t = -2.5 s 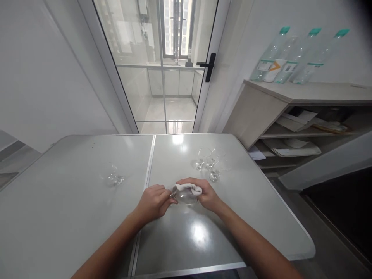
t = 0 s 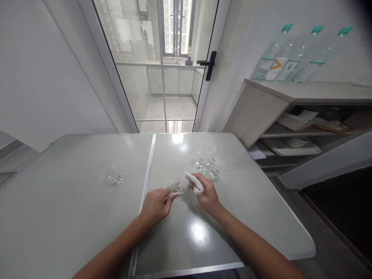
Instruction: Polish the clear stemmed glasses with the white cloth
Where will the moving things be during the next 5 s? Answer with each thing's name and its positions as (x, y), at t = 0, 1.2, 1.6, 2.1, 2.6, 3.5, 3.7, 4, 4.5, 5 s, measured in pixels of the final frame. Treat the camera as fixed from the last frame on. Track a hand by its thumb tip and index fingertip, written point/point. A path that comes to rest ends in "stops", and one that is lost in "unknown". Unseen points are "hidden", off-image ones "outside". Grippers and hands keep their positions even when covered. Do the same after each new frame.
white cloth: (195, 184) (187, 189) (177, 189) (178, 188) (180, 208) (177, 197) (184, 190) (181, 196) (188, 193) (186, 198)
clear stemmed glass: (180, 187) (174, 182) (167, 188) (168, 188) (172, 198) (163, 192) (164, 193) (163, 195) (175, 211) (176, 212)
left hand: (174, 193)/(167, 203) (176, 190)/(179, 200) (169, 197)/(176, 196) (175, 200)/(181, 197) (177, 194)/(173, 184) (171, 191)/(165, 184) (169, 193)/(164, 183) (170, 199)/(159, 185) (182, 217)/(177, 203) (181, 217)/(179, 205)
right hand: (191, 186)/(185, 177) (195, 179)/(173, 184) (176, 199)/(173, 177) (179, 196)/(175, 180) (176, 206)/(169, 203) (175, 200)/(174, 202) (185, 183)/(181, 189) (187, 180)/(178, 182) (178, 194)/(182, 191) (178, 191)/(178, 194)

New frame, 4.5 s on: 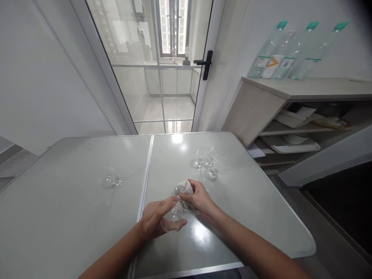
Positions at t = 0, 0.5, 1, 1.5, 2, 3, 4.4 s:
white cloth: (187, 194) (185, 199) (204, 198) (210, 212) (225, 209) (189, 195) (178, 189)
clear stemmed glass: (174, 212) (175, 213) (161, 193) (172, 188) (200, 172) stops
left hand: (181, 218)/(176, 204) (181, 218)/(178, 206) (171, 194)/(163, 181) (179, 195)/(172, 176) (174, 188)/(173, 181) (182, 199)/(184, 191) (121, 166)/(97, 163)
right hand: (177, 194)/(181, 192) (177, 192)/(177, 195) (185, 213)/(170, 199) (182, 218)/(172, 200) (202, 202)/(196, 178) (195, 196)/(185, 192) (184, 186)/(181, 183)

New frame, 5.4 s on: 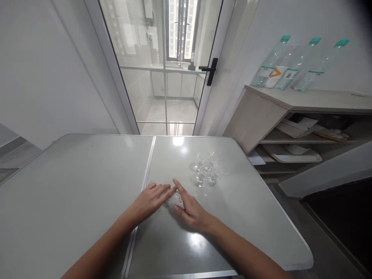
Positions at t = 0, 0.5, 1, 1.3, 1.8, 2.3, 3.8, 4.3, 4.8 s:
white cloth: (177, 199) (180, 196) (184, 189) (180, 197) (185, 188) (180, 193) (183, 188) stops
clear stemmed glass: (169, 197) (174, 197) (178, 189) (175, 198) (178, 189) (175, 193) (178, 190) stops
left hand: (163, 194)/(177, 187) (173, 203)/(175, 189) (170, 196)/(173, 183) (170, 199)/(173, 192) (170, 194)/(171, 187) (169, 195)/(165, 199) (170, 195)/(167, 198) stops
right hand: (176, 207)/(173, 182) (184, 204)/(175, 190) (185, 185)/(182, 176) (184, 202)/(178, 184) (183, 191)/(182, 178) (179, 203)/(174, 187) (186, 188)/(185, 178) (185, 189)/(183, 179) (183, 190)/(182, 180)

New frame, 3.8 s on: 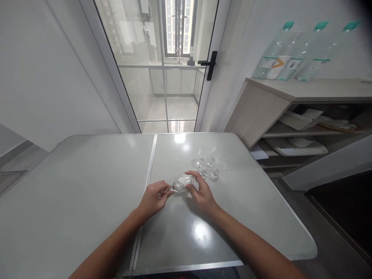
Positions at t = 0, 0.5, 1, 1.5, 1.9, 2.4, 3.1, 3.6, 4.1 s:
white cloth: (185, 184) (188, 184) (186, 183) (186, 185) (181, 189) (181, 189) (178, 189) (199, 173) (182, 188)
clear stemmed glass: (180, 185) (181, 186) (180, 184) (180, 186) (175, 190) (175, 191) (172, 193) (172, 185) (180, 193)
left hand: (173, 190)/(170, 194) (173, 192)/(172, 191) (171, 189)/(170, 191) (170, 190)/(169, 191) (165, 189)/(163, 197) (167, 193)/(163, 202) (165, 191)/(162, 200) (162, 189)/(163, 189) (168, 195)/(168, 198)
right hand: (188, 183)/(186, 174) (187, 185)/(185, 174) (186, 185)/(183, 176) (185, 190)/(183, 182) (180, 201)/(175, 194) (181, 200)/(174, 195) (180, 200)/(171, 194) (196, 192)/(189, 184) (191, 193)/(180, 178)

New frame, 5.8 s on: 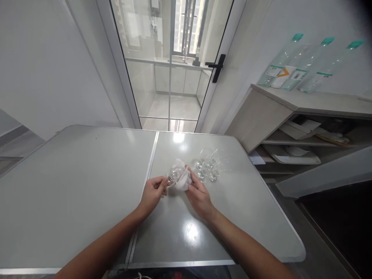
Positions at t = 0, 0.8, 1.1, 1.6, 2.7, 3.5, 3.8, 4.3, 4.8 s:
white cloth: (183, 178) (174, 189) (176, 205) (180, 202) (193, 177) (182, 187) (181, 191) (182, 196) (177, 194)
clear stemmed glass: (176, 174) (177, 189) (172, 184) (173, 183) (169, 183) (170, 195) (176, 204) (173, 196) (168, 184)
left hand: (170, 179)/(170, 189) (177, 190)/(167, 182) (169, 184)/(172, 170) (168, 184)/(170, 170) (167, 190)/(163, 170) (173, 207)/(171, 187) (177, 219)/(178, 195) (172, 213)/(174, 185) (165, 192)/(165, 172)
right hand: (189, 182)/(185, 167) (177, 195)/(175, 183) (178, 200)/(173, 197) (178, 196)/(174, 196) (193, 180)/(193, 174) (180, 187)/(180, 180) (177, 192)/(180, 187) (176, 193)/(176, 185) (177, 189)/(177, 187)

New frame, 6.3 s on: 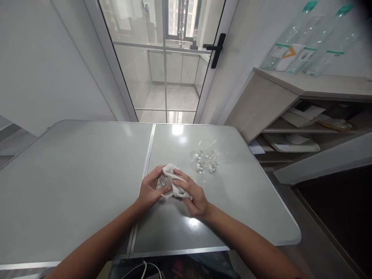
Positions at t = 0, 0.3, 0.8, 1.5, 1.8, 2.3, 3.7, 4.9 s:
white cloth: (176, 182) (180, 194) (198, 189) (210, 191) (211, 191) (178, 207) (204, 207) (203, 207)
clear stemmed glass: (163, 183) (165, 176) (169, 174) (191, 160) stops
left hand: (172, 187)/(169, 169) (169, 184)/(163, 164) (173, 184)/(166, 163) (170, 173)/(165, 163) (166, 169)/(163, 166) (175, 181)/(161, 188) (178, 186)/(163, 189) (214, 152)/(221, 144)
right hand: (182, 197)/(173, 184) (185, 195)/(176, 194) (178, 199)/(169, 185) (189, 183)/(186, 167) (189, 181)/(188, 165) (179, 198)/(178, 199) (193, 212)/(199, 213) (198, 211)/(196, 210)

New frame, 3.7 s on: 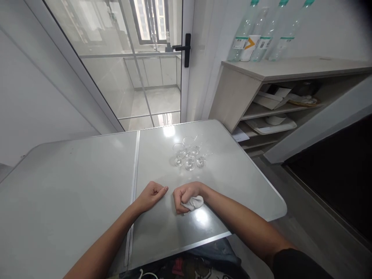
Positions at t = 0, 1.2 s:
left hand: (168, 189)/(154, 195) (193, 148)/(199, 139)

